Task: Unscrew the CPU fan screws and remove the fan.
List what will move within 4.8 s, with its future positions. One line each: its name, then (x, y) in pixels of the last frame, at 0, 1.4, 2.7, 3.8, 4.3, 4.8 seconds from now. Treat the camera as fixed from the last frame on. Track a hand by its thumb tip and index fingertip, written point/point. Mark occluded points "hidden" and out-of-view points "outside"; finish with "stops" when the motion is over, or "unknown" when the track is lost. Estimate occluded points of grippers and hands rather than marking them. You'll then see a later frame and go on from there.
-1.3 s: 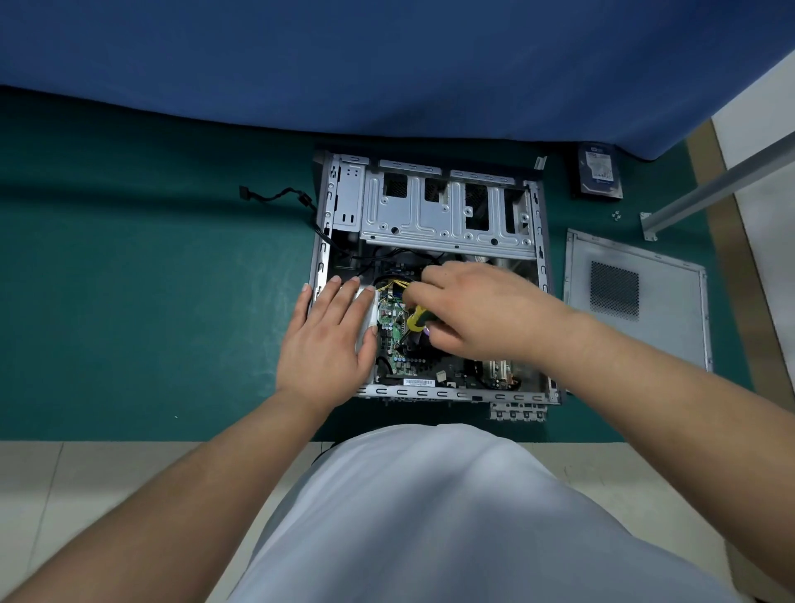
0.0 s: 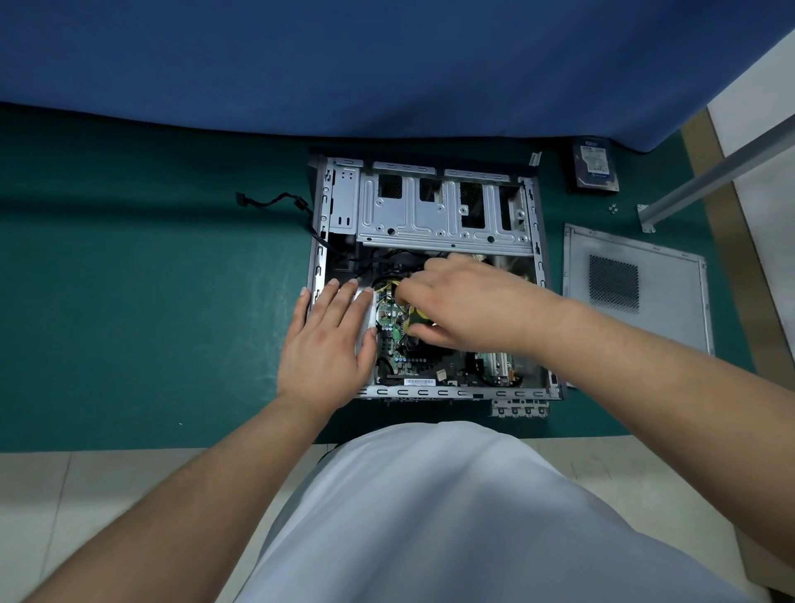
yellow and green screwdriver: (419, 316) (409, 320) (410, 325) (412, 318) (432, 308) (513, 289)
left hand: (366, 325)/(360, 289) (365, 326)/(359, 290) (366, 327)/(360, 291) (366, 328)/(360, 292) (368, 325)/(364, 290) (514, 276)/(518, 280)
right hand: (407, 326)/(412, 299) (401, 321)/(405, 291) (408, 324)/(413, 300) (399, 301)/(414, 279) (441, 294)/(447, 283) (527, 320)/(526, 305)

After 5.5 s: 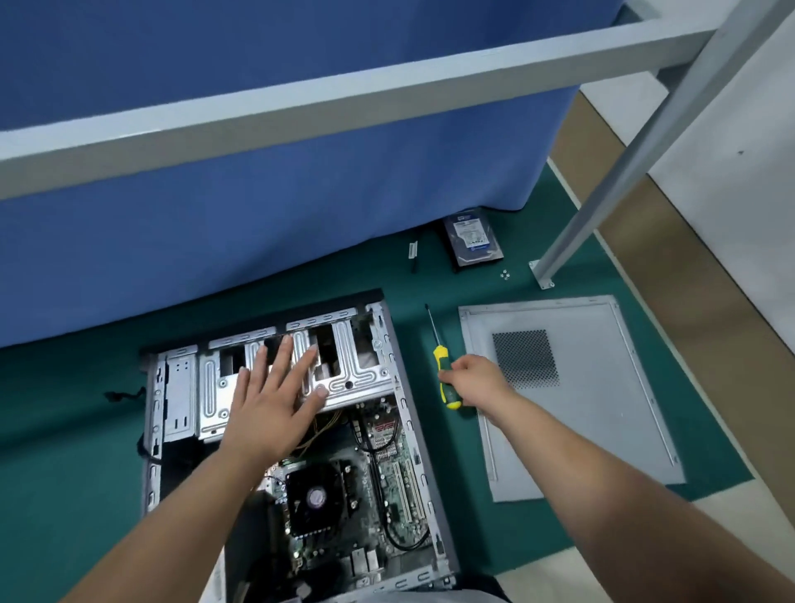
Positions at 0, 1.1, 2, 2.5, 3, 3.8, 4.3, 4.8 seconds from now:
black CPU fan with heatsink: (316, 497) (313, 500) (322, 481) (253, 370) (262, 382) (262, 381) (263, 390) (286, 410)
left hand: (326, 384)/(315, 343) (298, 510)/(290, 458) (324, 531)/(308, 431) (259, 382)/(236, 367) (262, 392)/(269, 381) (281, 380)/(288, 383) (280, 397)/(257, 385) (322, 431)/(274, 377)
right hand: (440, 371)/(448, 378) (325, 511)/(320, 457) (326, 535)/(303, 439) (309, 434)/(315, 405) (326, 439)/(316, 428) (210, 555)/(200, 554) (315, 422)/(307, 421) (325, 359)/(320, 358)

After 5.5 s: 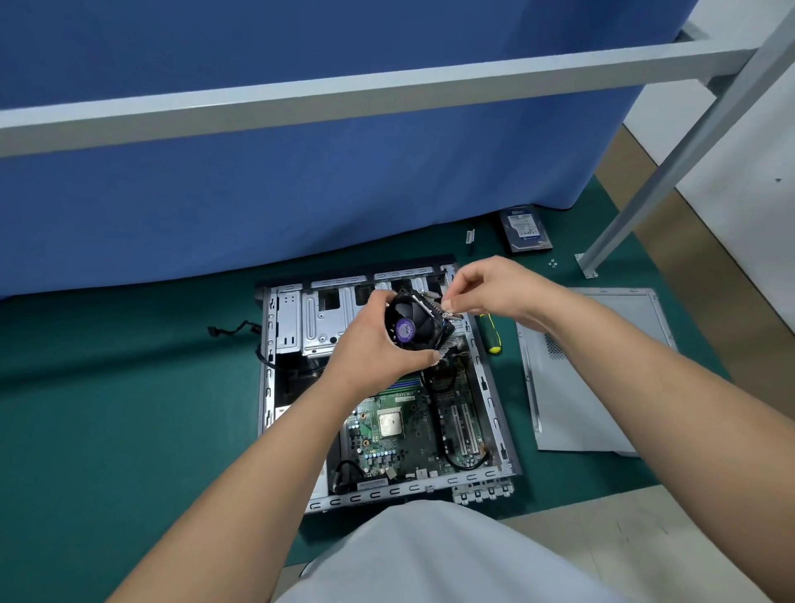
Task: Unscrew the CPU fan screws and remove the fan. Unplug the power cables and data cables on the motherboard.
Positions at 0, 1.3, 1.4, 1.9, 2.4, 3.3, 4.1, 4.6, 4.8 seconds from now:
black CPU fan with heatsink: (416, 323) (481, 278) (495, 268) (533, 234) (525, 211) (526, 219) stops
left hand: (441, 354)/(401, 301) (468, 258)/(452, 285) (484, 246)/(465, 272) (449, 249)/(435, 252) (440, 259)/(426, 270) (427, 276)/(424, 256) (357, 436)/(353, 437) (354, 423)/(347, 429) (357, 422)/(348, 429)
right hand: (442, 308)/(448, 306) (479, 301)/(481, 252) (483, 293)/(490, 244) (522, 237)/(536, 226) (515, 211)/(534, 206) (469, 297)/(476, 288) (450, 376)/(454, 327) (408, 335)/(400, 308) (408, 336)/(400, 311)

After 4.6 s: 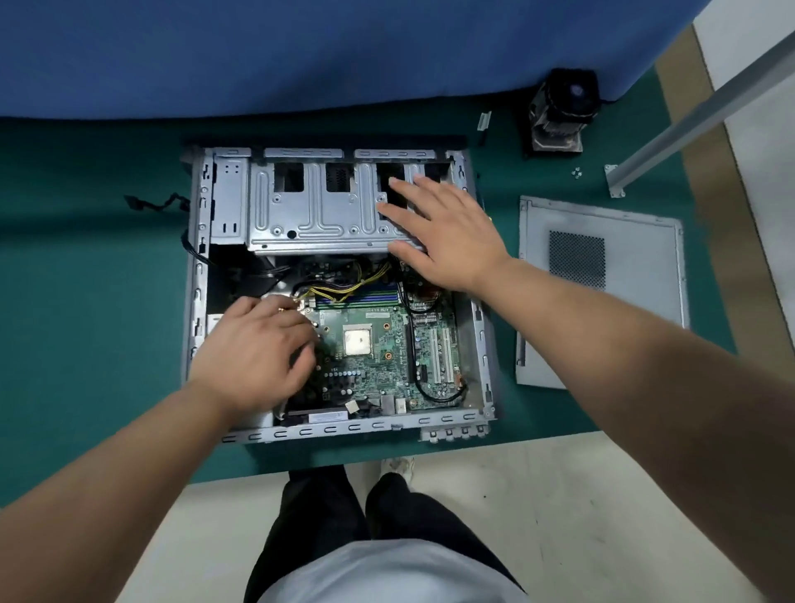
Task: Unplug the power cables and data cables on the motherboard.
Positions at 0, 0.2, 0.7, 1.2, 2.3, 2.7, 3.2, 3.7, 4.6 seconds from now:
black cable with orange connector: (422, 393) (422, 393) (422, 393) (439, 401) (448, 401) (447, 402) (433, 365) (401, 371) (434, 405)
left hand: (312, 343)/(304, 347) (317, 343)/(305, 348) (442, 358)/(441, 355) (447, 379)/(441, 372) (440, 376)/(448, 376) (444, 372)/(449, 376) (449, 356)/(433, 367) (389, 332)/(380, 348) (305, 328)/(296, 331)
right hand: (393, 241)/(386, 204) (393, 243)/(386, 207) (391, 239)/(374, 196) (388, 238)/(373, 196) (388, 238)/(375, 196) (388, 238)/(375, 195) (388, 238)/(375, 193) (388, 238)/(376, 193) (392, 315)/(382, 306)

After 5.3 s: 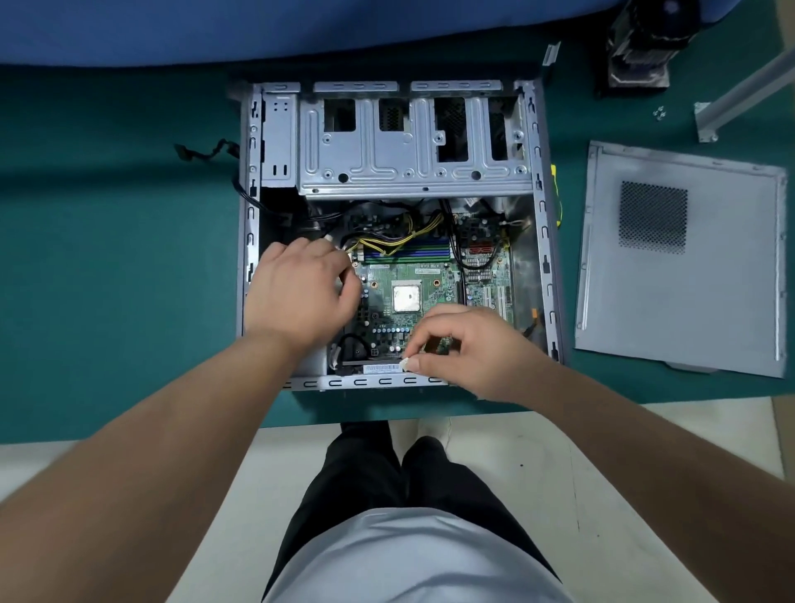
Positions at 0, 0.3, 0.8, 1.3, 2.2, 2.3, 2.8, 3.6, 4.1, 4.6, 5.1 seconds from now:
power cable with white connector: (406, 363) (385, 361) (414, 365) stops
left hand: (346, 270)/(335, 281) (348, 269)/(337, 283) (350, 270)/(338, 284) (360, 273)/(350, 277) (502, 239)/(488, 238) (501, 237)/(488, 236) (501, 238)/(490, 243) (500, 238)/(491, 244) (504, 259)/(494, 262) (481, 237)/(486, 221) (495, 216)/(499, 206)
right hand: (407, 362)/(407, 362) (387, 358)/(384, 356) (454, 149)/(452, 103) (443, 165)/(448, 81) stops

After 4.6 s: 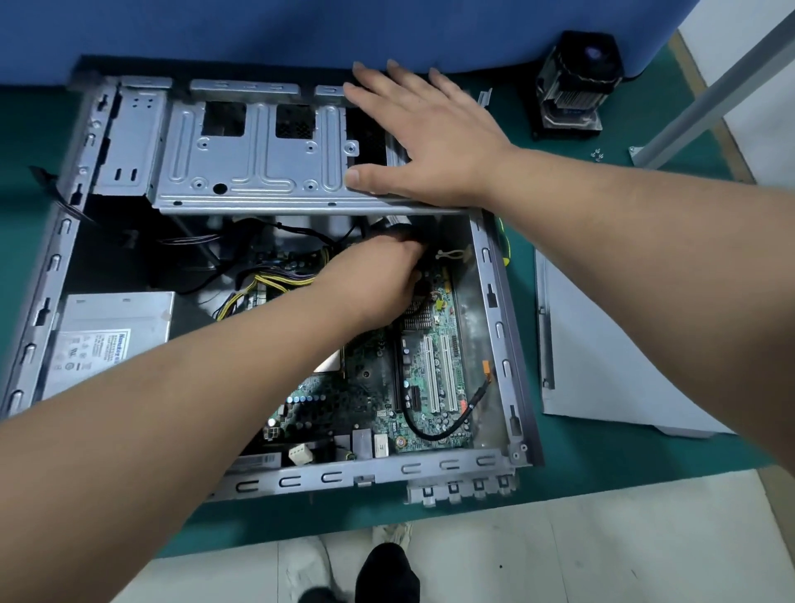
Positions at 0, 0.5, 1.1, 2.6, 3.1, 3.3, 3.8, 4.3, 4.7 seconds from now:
black SATA power cable: (56, 193) (56, 193) (56, 193) (56, 193) (56, 193) (56, 193) (56, 193) (56, 193) (36, 171)
left hand: (416, 273)/(422, 255) (432, 250)/(437, 240) (428, 246)/(438, 242) (403, 311)/(430, 261) (222, 269)/(249, 244) (216, 253)/(227, 227) (197, 246)/(203, 261) (219, 243)/(195, 261) (249, 262)/(200, 291)
right hand: (348, 167)/(352, 79) (351, 170)/(353, 81) (346, 168)/(347, 83) (345, 165)/(346, 84) (342, 165)/(348, 82) (341, 164)/(353, 87) (325, 272)/(327, 257) (343, 279)/(343, 266) (350, 254)/(346, 237)

